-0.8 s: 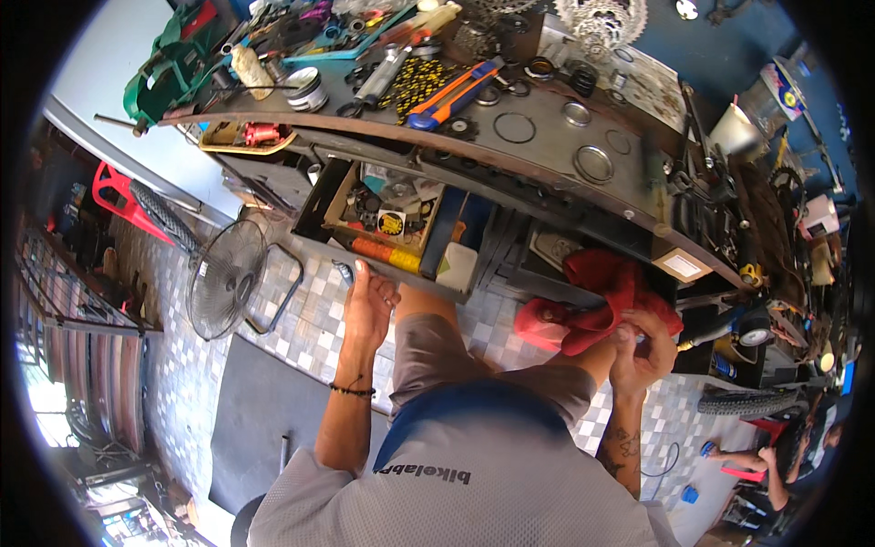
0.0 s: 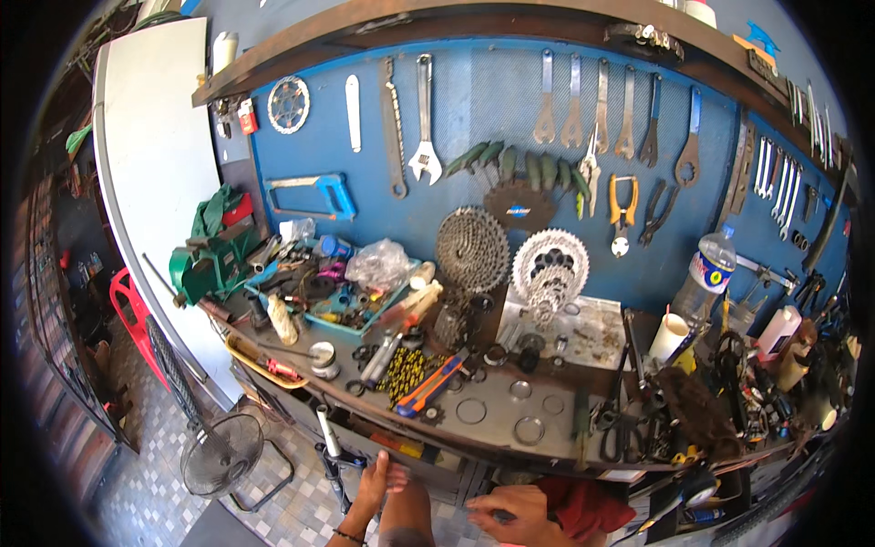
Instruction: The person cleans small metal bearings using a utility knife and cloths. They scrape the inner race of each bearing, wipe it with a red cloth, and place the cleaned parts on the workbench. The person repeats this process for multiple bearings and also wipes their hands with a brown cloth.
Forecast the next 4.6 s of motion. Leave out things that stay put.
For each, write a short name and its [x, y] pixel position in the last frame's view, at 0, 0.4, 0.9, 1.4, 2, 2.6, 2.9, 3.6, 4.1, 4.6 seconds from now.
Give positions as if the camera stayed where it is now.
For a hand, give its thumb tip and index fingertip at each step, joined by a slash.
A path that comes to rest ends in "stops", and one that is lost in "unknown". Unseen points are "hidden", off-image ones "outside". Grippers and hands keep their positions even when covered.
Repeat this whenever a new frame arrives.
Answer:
left hand: [387, 461]/[400, 472] [413, 520]/[415, 517] [274, 447]/[275, 447] [278, 460]/[284, 461] [253, 455]/[257, 458] [254, 545]/outside outside unknown
right hand: [470, 514]/[472, 504] [507, 95]/[509, 77] [456, 0]/[485, 21] [520, 14]/[482, 24] [532, 12]/[503, 25] [559, 125]/[552, 123] outside unknown

